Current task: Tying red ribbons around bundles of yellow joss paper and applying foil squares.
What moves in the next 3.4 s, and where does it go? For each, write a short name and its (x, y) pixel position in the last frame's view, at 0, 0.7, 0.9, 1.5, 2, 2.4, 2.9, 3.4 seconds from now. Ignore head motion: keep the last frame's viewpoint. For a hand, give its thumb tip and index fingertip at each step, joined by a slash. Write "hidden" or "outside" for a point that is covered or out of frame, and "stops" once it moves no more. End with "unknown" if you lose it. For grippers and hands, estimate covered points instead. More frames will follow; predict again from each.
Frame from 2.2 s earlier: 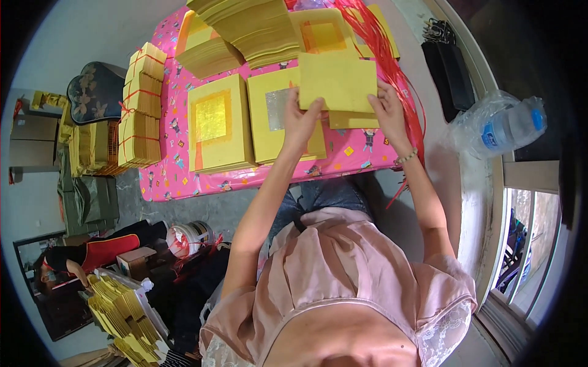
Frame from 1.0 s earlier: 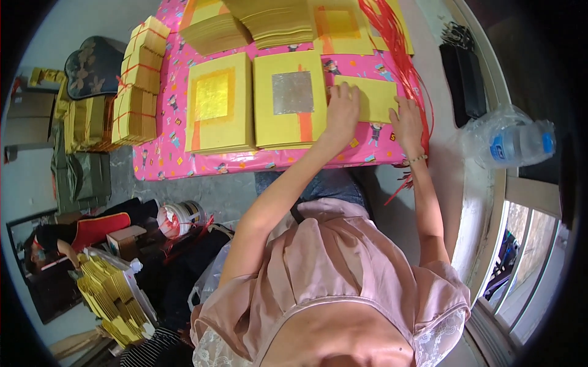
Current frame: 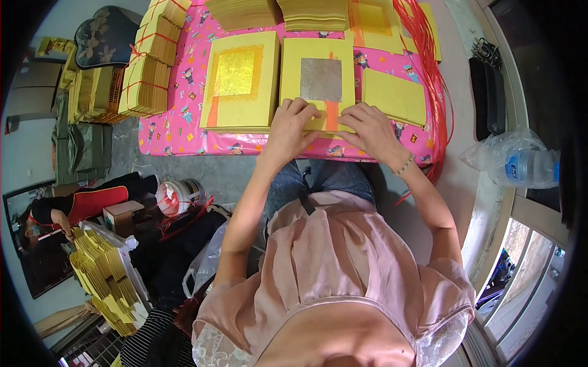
yellow joss paper sheet with silver foil: (317, 85) (318, 84) (318, 84) (317, 75) (317, 56) stops
left hand: (317, 134)/(317, 116) (319, 127)/(316, 120) (319, 127)/(315, 120) (318, 120)/(318, 111) (333, 100)/(328, 67) unknown
right hand: (344, 134)/(343, 121) (344, 124)/(345, 120) (344, 124)/(345, 121) (344, 117)/(346, 107) (341, 44)/(342, 40) (322, 41)/(325, 36) (314, 45)/(315, 39) (316, 47)/(318, 39)

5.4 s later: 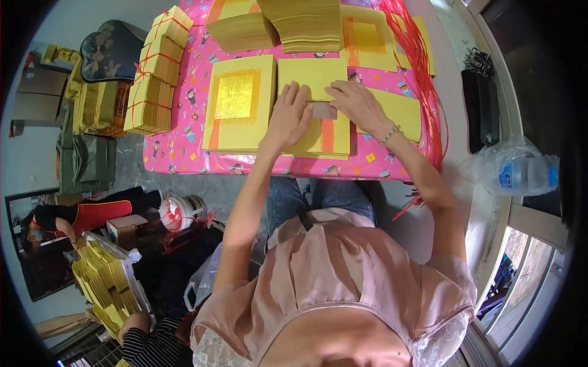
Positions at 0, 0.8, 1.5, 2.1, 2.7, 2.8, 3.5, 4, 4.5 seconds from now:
yellow joss paper sheet with silver foil: (312, 78) (328, 83) (396, 116) (393, 115) (380, 109) stops
yellow joss paper sheet with silver foil: (319, 133) (319, 133) (319, 133) (319, 133) (311, 112) (309, 112) (307, 110) (303, 98) (305, 74)
left hand: (311, 109)/(305, 86) (299, 87)/(274, 69) (366, 117)/(360, 82) (365, 125)/(373, 112) (312, 154)/(313, 139) (312, 154)/(312, 138) (313, 148)/(310, 142) (313, 141)/(313, 133) (325, 121)/(328, 93)
right hand: (335, 105)/(329, 90) (354, 104)/(352, 91) (408, 122)/(417, 107) (413, 122)/(420, 109) (340, 157)/(339, 141) (339, 156)/(339, 141) (340, 144)/(343, 141) (341, 136)/(340, 128) (335, 64)/(338, 64)

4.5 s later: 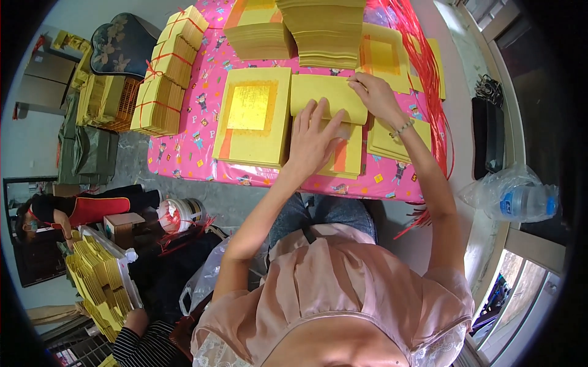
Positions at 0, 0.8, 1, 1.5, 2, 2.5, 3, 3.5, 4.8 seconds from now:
yellow joss paper sheet with silver foil: (328, 95) (328, 95) (328, 96) (328, 95) (328, 96) (327, 96) (327, 98) (328, 96) (402, 134)
left hand: (337, 139)/(343, 112) (341, 128)/(342, 100) (341, 128)/(341, 101) (343, 129)/(340, 100) (345, 135)/(336, 105) (338, 138)/(336, 108) (332, 140)/(320, 108) (325, 124)/(317, 100) (381, 134)/(367, 105)
right hand: (351, 83)/(353, 83) (327, 78)/(325, 75) (326, 78)/(325, 75) (327, 77)/(326, 76) (327, 79)/(325, 77) (346, 142)/(342, 115) (341, 149)/(342, 117) (348, 121)/(344, 107) (422, 144)/(428, 130)

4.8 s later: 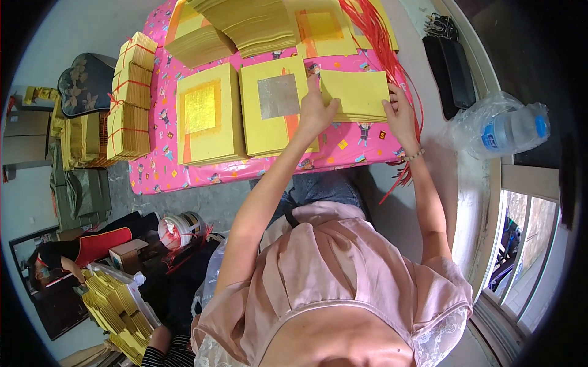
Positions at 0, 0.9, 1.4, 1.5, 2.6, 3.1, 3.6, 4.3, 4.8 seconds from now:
yellow joss paper sheet with silver foil: (275, 106) (275, 106) (253, 110) (255, 109) (245, 106) (235, 90) (252, 75) (256, 74) (257, 74)
left hand: (336, 101)/(315, 76) (338, 110)/(342, 104) (286, 149)/(283, 133) (283, 152)/(280, 136) (281, 137)/(277, 135) (283, 123)/(276, 101) (292, 106)/(284, 78) (296, 111)/(285, 84) (298, 111)/(287, 86)
right hand: (384, 100)/(387, 84) (387, 99)/(389, 87) (315, 136)/(312, 125) (308, 146)/(306, 132) (303, 138)/(307, 131) (295, 80)/(297, 77) (282, 55)/(287, 54) (273, 63)/(272, 60) (274, 64)/(272, 61)

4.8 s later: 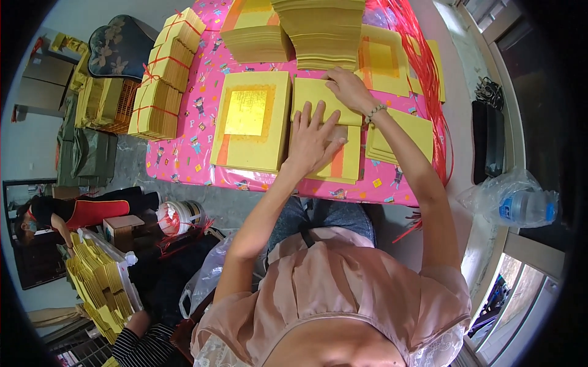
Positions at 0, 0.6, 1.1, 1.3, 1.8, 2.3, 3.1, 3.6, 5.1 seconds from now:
yellow joss paper sheet with silver foil: (327, 100) (327, 101) (326, 102) (325, 101) (328, 92) (339, 79) (398, 134) (399, 138) (404, 137)
yellow joss paper sheet with silver foil: hidden hidden hidden hidden (346, 149) (346, 149) (346, 149) (346, 149) (325, 139)
left hand: (342, 140)/(338, 112) (334, 143)/(336, 113) (333, 148)/(318, 114) (330, 146)/(315, 112) (326, 121)/(290, 90) (315, 94)/(289, 68) (375, 139)/(366, 118) (375, 143)/(379, 126) (320, 177)/(324, 163)
right hand: (328, 84)/(326, 81) (340, 152)/(342, 122) (339, 152)/(341, 121) (342, 138)/(340, 117) (348, 118)/(351, 114) (365, 106)/(372, 92) (417, 145)/(425, 134) (416, 146)/(424, 134) (346, 175)/(349, 169)

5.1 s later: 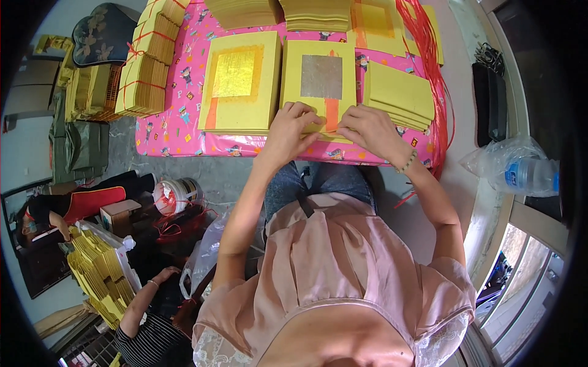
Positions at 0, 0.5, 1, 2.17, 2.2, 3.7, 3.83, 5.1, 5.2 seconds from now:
yellow joss paper sheet with silver foil: (319, 86) (319, 79) (321, 51) (319, 52) (319, 53) (322, 52) (322, 52) (405, 73) (411, 74)
left hand: (316, 136)/(320, 121) (320, 127)/(320, 117) (329, 101)/(333, 74) (337, 95)/(328, 65) (337, 95)/(327, 66) (317, 87)/(297, 59) (317, 78)/(289, 52) (373, 66)/(368, 56) (375, 67)/(374, 62)
right hand: (343, 133)/(347, 127) (345, 121)/(349, 117) (348, 47)/(351, 47) (322, 43)/(320, 40) (321, 43)/(320, 41) (340, 78)/(345, 75) (342, 73)/(345, 69) (425, 92)/(433, 77) (428, 95)/(434, 82)

